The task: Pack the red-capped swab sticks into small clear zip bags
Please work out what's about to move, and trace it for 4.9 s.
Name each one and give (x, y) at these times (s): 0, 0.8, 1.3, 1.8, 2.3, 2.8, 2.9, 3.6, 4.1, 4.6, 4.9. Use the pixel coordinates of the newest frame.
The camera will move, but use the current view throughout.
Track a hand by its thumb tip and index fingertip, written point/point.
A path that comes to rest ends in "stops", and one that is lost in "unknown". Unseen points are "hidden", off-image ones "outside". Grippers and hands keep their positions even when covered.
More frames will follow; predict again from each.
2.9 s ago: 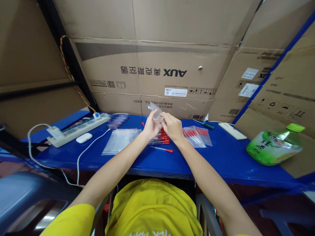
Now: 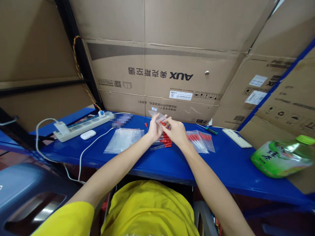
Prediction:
clear zip bag: (157, 117) (158, 115) (158, 116) (151, 114) (148, 111) (145, 111) (149, 112) (158, 115) (160, 114) stops
red-capped swab stick: (160, 123) (159, 120) (158, 120) (151, 116) (149, 115) (147, 114) (150, 115) hidden hidden hidden hidden
red-capped swab stick: hidden hidden hidden (160, 136) (161, 134) (166, 119) (165, 120) (161, 121) hidden hidden hidden
left hand: (160, 113)/(165, 113) (162, 115)/(164, 114) (161, 114)/(164, 112) (152, 111)/(154, 109) (149, 109)/(149, 107) (145, 108)/(148, 106) (149, 109)/(152, 108) (160, 113)/(163, 108) (162, 114)/(170, 108) (162, 113)/(166, 108) (162, 113)/(167, 111)
right hand: (164, 127)/(162, 123) (164, 125)/(162, 123) (163, 125)/(160, 124) (164, 138)/(165, 136) (165, 134)/(164, 134) (169, 121)/(168, 121) (167, 122)/(165, 122) (167, 122)/(168, 122) (168, 121)/(170, 121) (172, 118)/(172, 115) (173, 118)/(173, 115)

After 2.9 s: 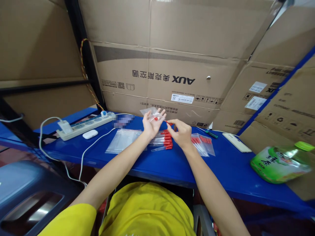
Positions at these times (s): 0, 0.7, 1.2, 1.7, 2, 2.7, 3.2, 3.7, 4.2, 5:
clear zip bag: (152, 113) (160, 117) (162, 116) (164, 115) (165, 117) (172, 118) (169, 113) (170, 113) (161, 108) (155, 111)
left hand: (152, 111)/(154, 109) (162, 115)/(165, 111) (164, 117)/(172, 110) (164, 115)/(168, 110) (164, 115)/(169, 113) (168, 117)/(169, 117) (165, 115)/(165, 114) (167, 116)/(168, 114) (158, 110)/(158, 109) (151, 112)/(152, 112)
right hand: (169, 124)/(167, 124) (169, 124)/(170, 124) (170, 123)/(171, 123) (174, 120)/(174, 118) (175, 121)/(174, 118) (182, 115)/(183, 117) (175, 118)/(176, 120) (175, 118)/(178, 120) (173, 123)/(177, 125) (171, 145)/(173, 139)

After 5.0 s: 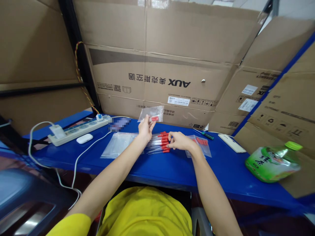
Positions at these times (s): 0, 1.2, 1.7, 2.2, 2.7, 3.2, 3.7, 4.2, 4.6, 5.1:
clear zip bag: (152, 114) (145, 136) (150, 139) (151, 139) (152, 140) (151, 140) (148, 139) (148, 138) (149, 139) (153, 141)
red-capped swab stick: (160, 147) (177, 137) (165, 140) (154, 140) hidden hidden hidden hidden hidden hidden
red-capped swab stick: hidden hidden hidden hidden hidden hidden hidden (170, 146) (176, 143) (160, 140)
left hand: (148, 115)/(148, 115) (138, 138)/(141, 137) (144, 138)/(147, 137) (148, 139)/(150, 137) (150, 140)/(151, 138) (145, 139)/(143, 134) (143, 139)/(143, 135) (143, 139)/(144, 135) (145, 140)/(146, 135) (151, 140)/(151, 136)
right hand: (168, 147)/(170, 142) (182, 140)/(184, 139) (170, 143)/(169, 142) (161, 145)/(159, 146) (162, 145)/(159, 145) (164, 143)/(162, 144) (172, 157)/(169, 156) (177, 151)/(175, 151) (182, 147)/(181, 148) (167, 143)/(165, 143)

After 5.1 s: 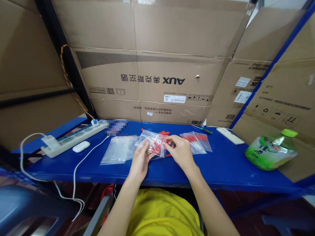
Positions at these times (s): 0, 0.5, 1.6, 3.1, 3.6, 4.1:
clear zip bag: (153, 142) (151, 144) (147, 141) (153, 144) (152, 143) (168, 151)
red-capped swab stick: (160, 140) (153, 142) hidden hidden hidden hidden
left hand: (151, 142)/(150, 137) (149, 142)/(148, 136) (142, 142)/(141, 135) (151, 142)/(149, 135) (151, 141)/(149, 136) (160, 147)/(157, 139)
right hand: (167, 143)/(165, 143) (163, 144)/(160, 143) (181, 146)/(179, 146) (162, 143)/(166, 139) (162, 141)/(163, 142) (172, 145)/(170, 147)

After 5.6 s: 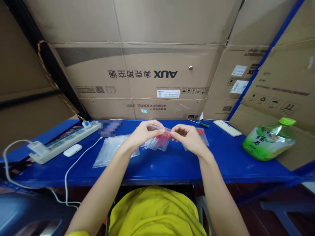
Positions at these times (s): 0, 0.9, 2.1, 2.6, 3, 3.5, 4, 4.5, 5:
clear zip bag: (158, 138) (159, 126) (158, 126) (158, 127) (158, 126) (159, 127) (159, 128) (159, 129) (157, 125)
left hand: (166, 130)/(165, 129) (163, 116)/(162, 118) (160, 115)/(159, 115) (160, 115)/(159, 116) (159, 113)/(158, 115) (159, 113)/(159, 115) (160, 113)/(159, 115) (161, 114)/(161, 116) (158, 111)/(158, 114)
right hand: (169, 131)/(171, 134) (163, 117)/(166, 119) (163, 116)/(165, 119) (162, 116)/(164, 118) stops

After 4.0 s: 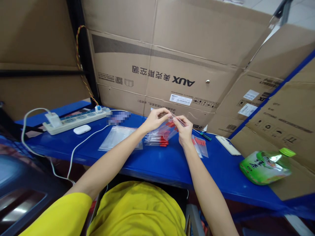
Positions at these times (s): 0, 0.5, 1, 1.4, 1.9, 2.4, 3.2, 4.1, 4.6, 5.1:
clear zip bag: (168, 128) (166, 129) (166, 125) (167, 126) (167, 123) (166, 122) (204, 146) (201, 147) stops
clear zip bag: (119, 138) (119, 138) (119, 138) (119, 138) (119, 138) (119, 138) (119, 138) (127, 140) (131, 131) (154, 122)
left hand: (173, 116)/(170, 117) (174, 117)/(171, 119) (171, 113)/(170, 116) (172, 115)/(171, 116) (170, 110)/(168, 115) (167, 108)/(167, 114) (170, 120)/(168, 129) (136, 134)/(136, 128) (138, 124)/(134, 120) (153, 118)/(152, 114)
right hand: (173, 119)/(174, 121) (173, 119)/(173, 120) (174, 118)/(173, 120) (174, 118)/(173, 119) (176, 117)/(175, 121) (178, 116)/(178, 123) (202, 132)/(204, 137) (206, 134)/(205, 134) (197, 128)/(195, 128) (156, 116)/(156, 111)

